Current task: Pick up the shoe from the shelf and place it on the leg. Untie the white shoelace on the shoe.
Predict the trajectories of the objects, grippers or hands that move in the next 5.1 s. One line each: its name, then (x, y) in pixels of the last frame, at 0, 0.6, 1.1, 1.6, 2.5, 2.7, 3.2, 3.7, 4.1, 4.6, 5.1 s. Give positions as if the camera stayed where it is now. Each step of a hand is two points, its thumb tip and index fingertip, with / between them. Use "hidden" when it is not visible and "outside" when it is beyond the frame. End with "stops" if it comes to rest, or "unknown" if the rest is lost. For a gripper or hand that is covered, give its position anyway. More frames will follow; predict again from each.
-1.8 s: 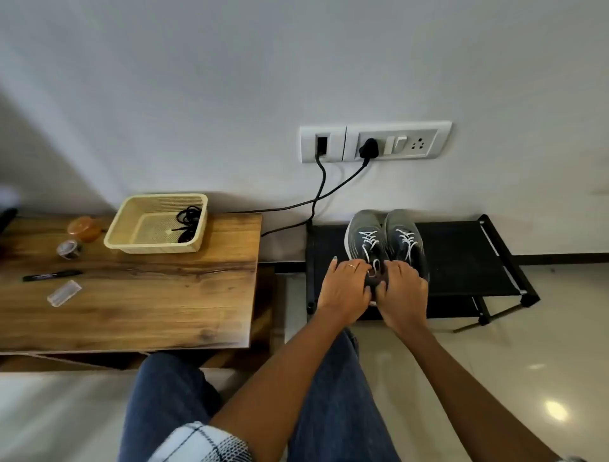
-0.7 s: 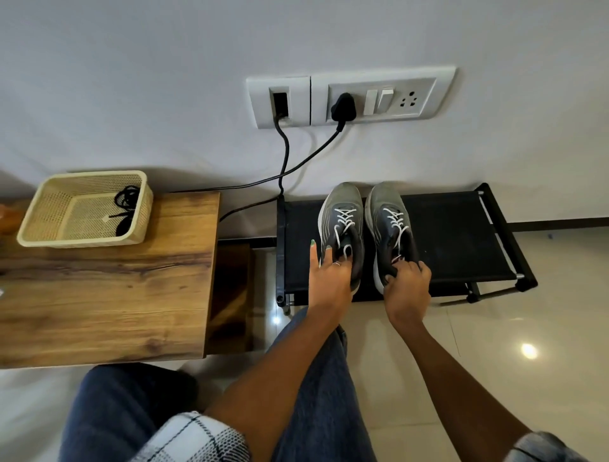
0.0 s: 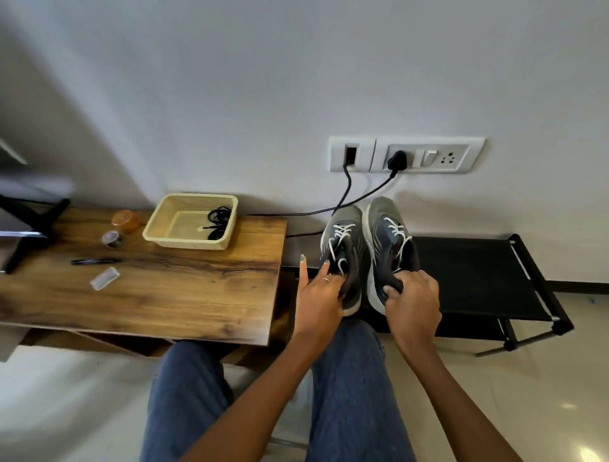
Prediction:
grey sneaker: (343, 258) (233, 296) (172, 314) (170, 297) stops
grey sneaker: (390, 252) (267, 280) (212, 309) (215, 296) (223, 298) (224, 300) (228, 301) (232, 295) (230, 294) (234, 299) (233, 301)
white shoelace: (396, 233) (272, 255) (214, 289) (215, 283) (222, 287) (222, 287) (225, 286) (230, 282) (228, 279) (217, 281) (227, 281)
left hand: (335, 298)/(343, 290) (229, 351)/(240, 341) (180, 374)/(187, 350) (180, 353)/(183, 330) (221, 324)/(215, 299) (220, 327)/(218, 299) (231, 321)/(220, 296) (232, 296)/(225, 295) (230, 299)/(230, 285) (231, 304)/(230, 282) (223, 280)/(218, 287)
right hand: (391, 288)/(393, 281) (278, 316)/(277, 307) (238, 359)/(228, 351) (240, 357)/(229, 341) (233, 352)/(235, 338) (231, 350)/(233, 330) (247, 312)/(244, 309) (245, 311)/(247, 308) (240, 297)/(241, 302) (246, 257)/(234, 264) (277, 254)/(264, 256)

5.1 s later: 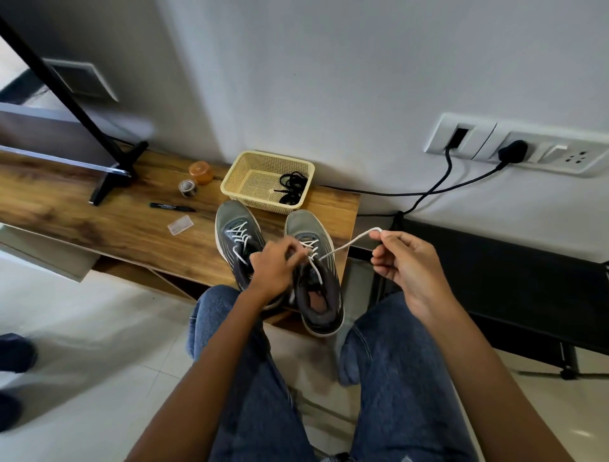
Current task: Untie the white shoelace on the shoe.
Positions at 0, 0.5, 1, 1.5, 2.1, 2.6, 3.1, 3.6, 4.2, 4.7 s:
white shoelace: (318, 252) (309, 252) (307, 247) (307, 248) (311, 246) (312, 250) stops
left hand: (309, 249)/(305, 256) (220, 237)/(222, 236) (314, 268)/(318, 255) (308, 272)/(309, 271) (316, 266)/(319, 260) (300, 247)/(302, 247) (318, 271)/(317, 266) (299, 251)/(301, 251) (317, 267)/(314, 268) (293, 248)/(294, 249)
right hand: (384, 235)/(369, 234) (366, 261)/(371, 243) (321, 265)/(319, 255) (324, 267)/(326, 264) (330, 267)/(332, 270) stops

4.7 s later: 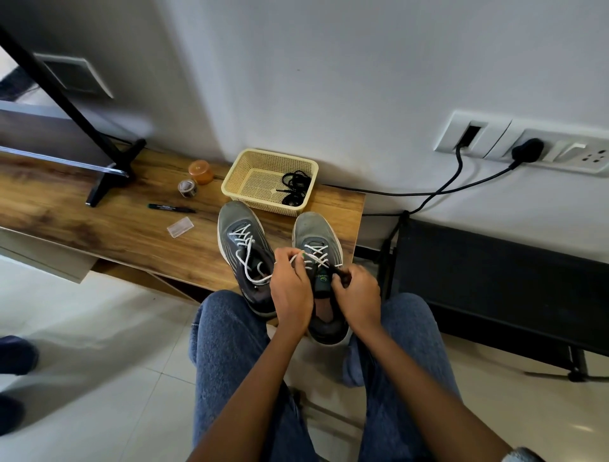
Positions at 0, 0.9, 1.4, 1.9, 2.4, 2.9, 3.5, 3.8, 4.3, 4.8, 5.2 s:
grey sneaker: (322, 276) (324, 277) (325, 277) (324, 279) (327, 279) (326, 279) (326, 279) (327, 280) (327, 280) (330, 282) (332, 283)
white shoelace: (314, 256) (316, 256) (319, 255) (317, 254) (322, 257) (320, 256) (321, 258) (325, 260) (323, 256) (326, 257) (332, 261)
left hand: (298, 253)/(299, 254) (289, 248)/(291, 248) (318, 279)/(310, 259) (315, 284)/(311, 272) (314, 282)/(308, 272) (313, 284)/(308, 273) (313, 281)/(308, 273) (313, 283)/(309, 274) (316, 292)/(311, 275) (317, 284)/(313, 274) (315, 284)/(313, 272)
right hand: (338, 274)/(340, 276) (343, 274)/(345, 280) (337, 277)/(337, 268) (325, 282)/(325, 273) (335, 263)/(334, 267) (322, 270)/(316, 258) (340, 269)/(334, 269) (362, 268)/(357, 267) (327, 285)/(326, 279) (328, 277)/(331, 275) (359, 262)/(359, 265)

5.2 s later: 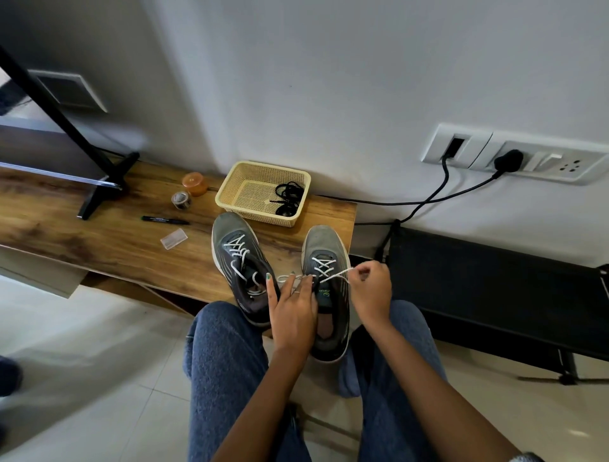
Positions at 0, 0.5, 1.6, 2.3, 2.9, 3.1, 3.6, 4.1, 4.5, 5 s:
left hand: (310, 293)/(308, 281) (313, 292)/(310, 281) (320, 285)/(315, 280) (315, 285)/(315, 283) (308, 278)/(308, 276) (310, 280)/(309, 273) (314, 280)/(321, 276) (318, 281)/(320, 280) (305, 261)/(307, 264) (314, 277)/(316, 280)
right hand: (353, 271)/(353, 273) (323, 287)/(324, 281) (338, 280)/(338, 280) (330, 280)/(331, 282) (372, 275)/(368, 274) (370, 282)/(373, 266) (320, 293)/(326, 279) (330, 300)/(336, 297) (330, 302)/(335, 300) (318, 316)/(330, 307)

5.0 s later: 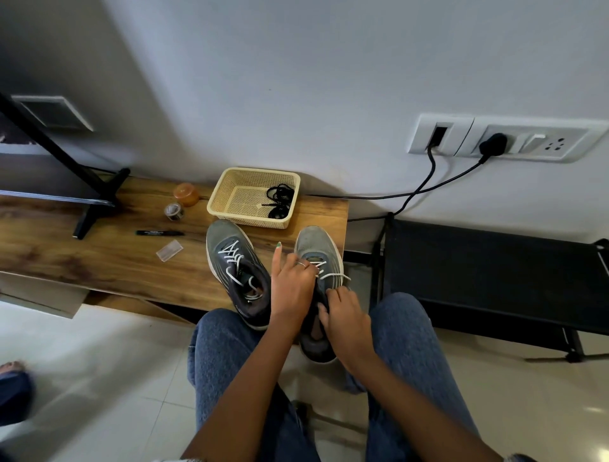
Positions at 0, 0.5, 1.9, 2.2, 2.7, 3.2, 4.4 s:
left hand: (310, 277)/(312, 280) (307, 268)/(309, 270) (310, 263)/(307, 264) (282, 249)/(283, 251) (316, 273)/(311, 262) (319, 268)/(316, 263) (315, 279)/(316, 271)
right hand: (317, 315)/(327, 305) (321, 312)/(331, 304) (331, 290)/(335, 289) (332, 289)/(335, 291) (329, 291)/(333, 289) (329, 293)/(332, 290) (331, 292)/(336, 294)

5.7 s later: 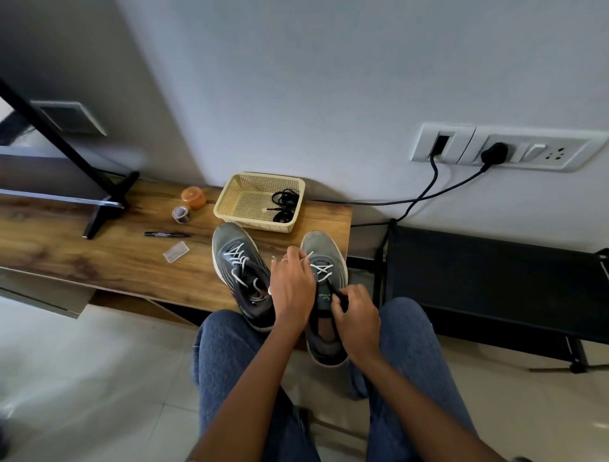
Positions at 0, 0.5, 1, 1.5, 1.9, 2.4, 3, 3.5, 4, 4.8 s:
white shoelace: (321, 271) (311, 272) (308, 272) (313, 274) (306, 273) (309, 272) (307, 272) (311, 273) (315, 273) (308, 271)
left hand: (302, 257)/(302, 257) (314, 297)/(307, 278) (308, 296)/(310, 279) (305, 301)/(304, 284) (307, 296)/(308, 281) (306, 296)/(306, 281) (307, 295)/(307, 281) (308, 294)/(306, 280) (301, 295)/(299, 284) (301, 295)/(299, 283)
right hand: (338, 296)/(341, 299) (327, 294)/(324, 276) (321, 285)/(322, 286) (344, 270)/(346, 273) (318, 283)/(314, 271) (326, 274)/(324, 277) (319, 278)/(316, 273) (326, 278)/(325, 282) (369, 260)/(368, 262) (328, 274)/(323, 276)

